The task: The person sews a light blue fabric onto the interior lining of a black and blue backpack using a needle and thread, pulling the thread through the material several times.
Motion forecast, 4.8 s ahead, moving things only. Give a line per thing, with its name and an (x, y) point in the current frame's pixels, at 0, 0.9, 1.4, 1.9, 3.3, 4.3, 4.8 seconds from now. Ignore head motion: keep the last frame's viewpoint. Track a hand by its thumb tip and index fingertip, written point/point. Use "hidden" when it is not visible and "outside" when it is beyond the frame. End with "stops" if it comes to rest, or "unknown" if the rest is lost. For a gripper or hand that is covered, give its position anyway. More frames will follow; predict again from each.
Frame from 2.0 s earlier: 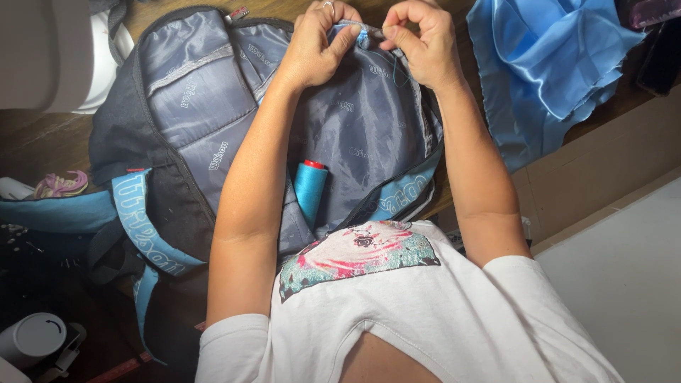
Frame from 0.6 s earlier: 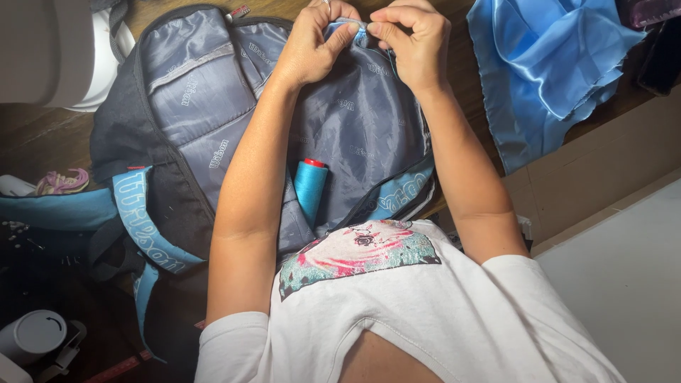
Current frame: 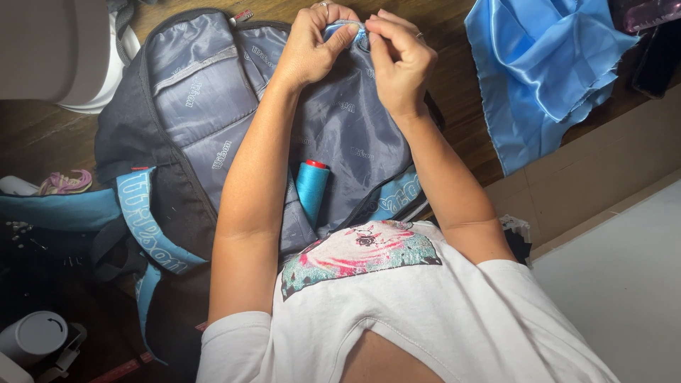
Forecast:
sewing needle with blue thread: (364, 23) (563, 225) (550, 127) (371, 27) (365, 30) (416, 135) (599, 219)
right hand: (372, 36)/(370, 24) (676, 278)/(599, 271) (601, 110)/(623, 112) (390, 26)/(377, 30) (376, 42)/(370, 23) (423, 131)/(426, 134) outside/(647, 260)

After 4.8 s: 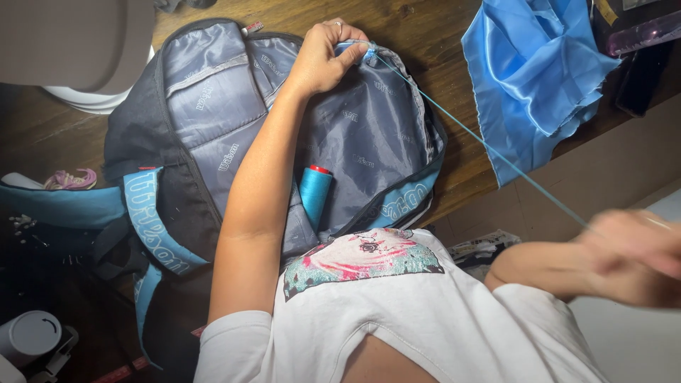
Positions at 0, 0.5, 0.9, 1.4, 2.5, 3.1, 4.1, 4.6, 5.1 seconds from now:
black and blue backpack: (269, 152) (272, 155) (271, 159) (264, 163) (263, 163) (256, 162) stops
light blue satin strip: (362, 51) (362, 53) (361, 57) (336, 63) (325, 68) (283, 92) (272, 93) (267, 99) (272, 92)
sewing needle with blue thread: (591, 228) (554, 114) hidden hidden hidden hidden hidden hidden hidden
left hand: (363, 49)/(363, 46) (364, 61)/(365, 44) (359, 70)/(352, 31) (296, 92)/(292, 56) (307, 68)/(305, 61) (350, 48)/(351, 28) (337, 56)/(338, 53) (341, 55)/(336, 57) (350, 60)/(343, 55)
right hand: (678, 275)/(638, 267) (590, 98)/(612, 86) (378, 61)/(375, 47) (379, 52)/(374, 42) (371, 54)/(361, 39) (367, 53)/(363, 41) (361, 59)/(358, 55) (361, 59)/(359, 53) (368, 54)/(363, 54)

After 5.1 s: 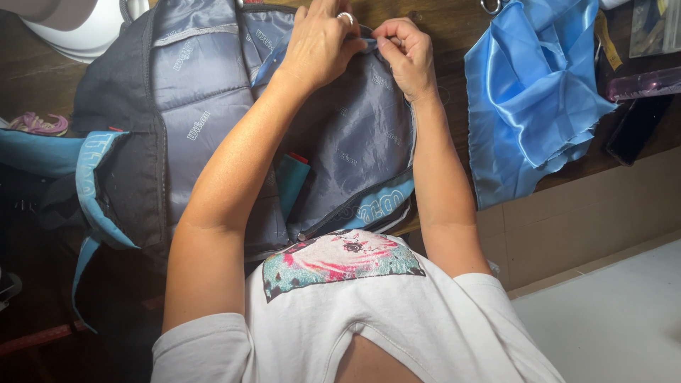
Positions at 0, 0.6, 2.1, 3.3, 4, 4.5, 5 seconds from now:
light blue satin strip: (272, 63) (274, 64) (349, 49) (368, 47) (362, 52) (369, 52) (369, 53)
left hand: (360, 46)/(354, 38) (355, 34)/(353, 12) (315, 45)/(326, 37) (356, 35)/(359, 30) (362, 42)/(362, 31) (367, 42)/(358, 29) (373, 46)/(371, 26)
right hand: (379, 43)/(374, 42) (379, 54)/(383, 28) (385, 39)/(378, 29) (385, 30)/(385, 21) (378, 48)/(385, 46) (387, 42)/(388, 46) (385, 40)/(387, 43)

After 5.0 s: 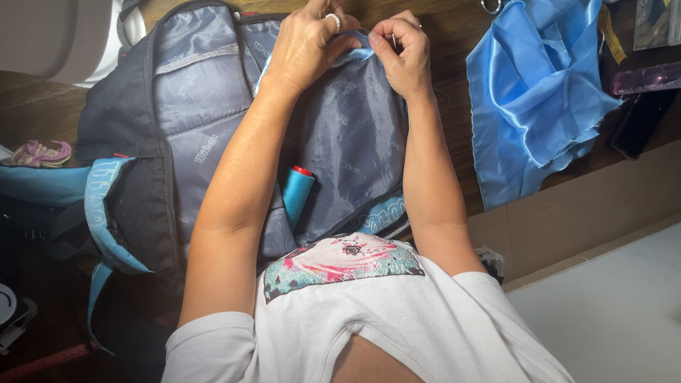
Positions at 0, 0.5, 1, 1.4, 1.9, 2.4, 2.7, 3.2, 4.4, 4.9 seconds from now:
light blue satin strip: (354, 51) (357, 49) (266, 80) (360, 46) (365, 53) (365, 46) (365, 43) stops
left hand: (358, 44)/(353, 25) (345, 36)/(342, 32) (361, 47)/(349, 27) (349, 37)/(351, 33) (350, 44)/(355, 43) (353, 35)/(356, 35) (353, 29)/(353, 32) (353, 30)/(355, 35) stops
right hand: (370, 37)/(373, 40) (371, 45)/(371, 39) (369, 45)/(368, 32) (384, 35)/(382, 21) unknown

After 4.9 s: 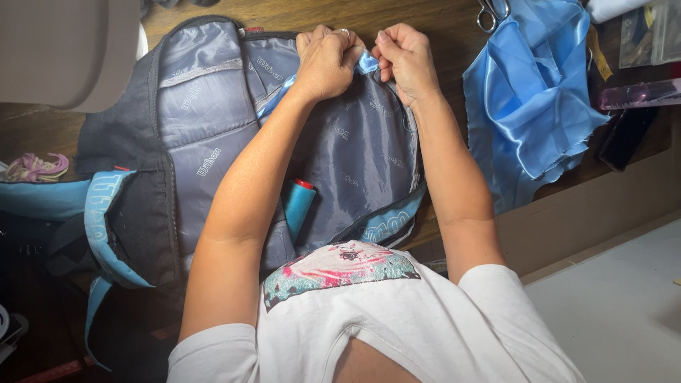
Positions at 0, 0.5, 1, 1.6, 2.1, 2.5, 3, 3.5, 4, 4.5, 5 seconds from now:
light blue satin strip: (366, 63) (364, 64) (342, 64) (341, 69) (347, 69) (347, 65) (326, 71) (333, 70) (340, 70) (341, 76) (270, 102)
left hand: (357, 51)/(358, 59) (355, 52)/(357, 57) (330, 74)/(321, 29) (333, 82)/(325, 62) (332, 80)/(324, 64) (331, 79)/(321, 61) (282, 81)/(276, 77) (315, 82)/(301, 38) (329, 75)/(326, 56) (329, 72)/(317, 73) (336, 67)/(335, 47)
right hand: (380, 36)/(378, 43) (375, 50)/(378, 53) (367, 62)/(367, 30) (343, 69)/(348, 64) (366, 69)/(372, 64) (401, 42)/(405, 37) (371, 57)/(373, 42) (352, 73)/(362, 58) (352, 70)/(356, 59) (353, 70)/(356, 66) (354, 67)/(356, 49)

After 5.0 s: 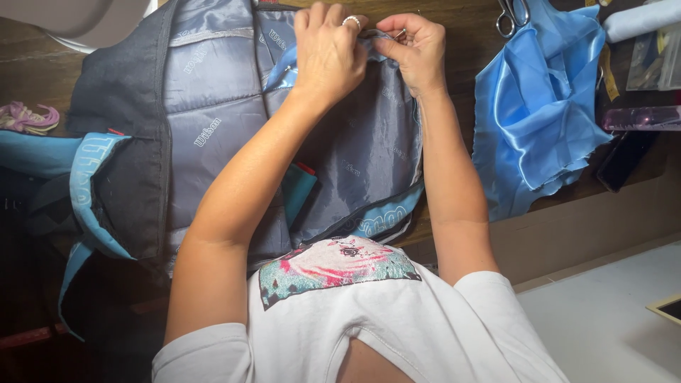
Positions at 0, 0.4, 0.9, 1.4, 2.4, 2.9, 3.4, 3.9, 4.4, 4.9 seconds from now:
light blue satin strip: (284, 70) (362, 49) (367, 58) (360, 50) (373, 53) (369, 54) (276, 74) (379, 51) stops
left hand: (359, 43)/(360, 21) (359, 49)/(358, 14) (366, 42)/(361, 40) (363, 51)/(364, 41) (368, 52)/(352, 53) (360, 42)/(354, 42) (375, 45)/(361, 37) (370, 39)/(365, 46) (371, 38)/(368, 44) (369, 32)/(363, 41)
right hand: (375, 46)/(381, 27) (373, 49)/(379, 39) (389, 57)/(390, 41) (386, 51)/(387, 38) (389, 46)/(385, 42) (384, 48)/(384, 36) (381, 45)/(375, 38) (402, 31)/(402, 10) (424, 29)/(429, 30) (399, 41)/(396, 43)

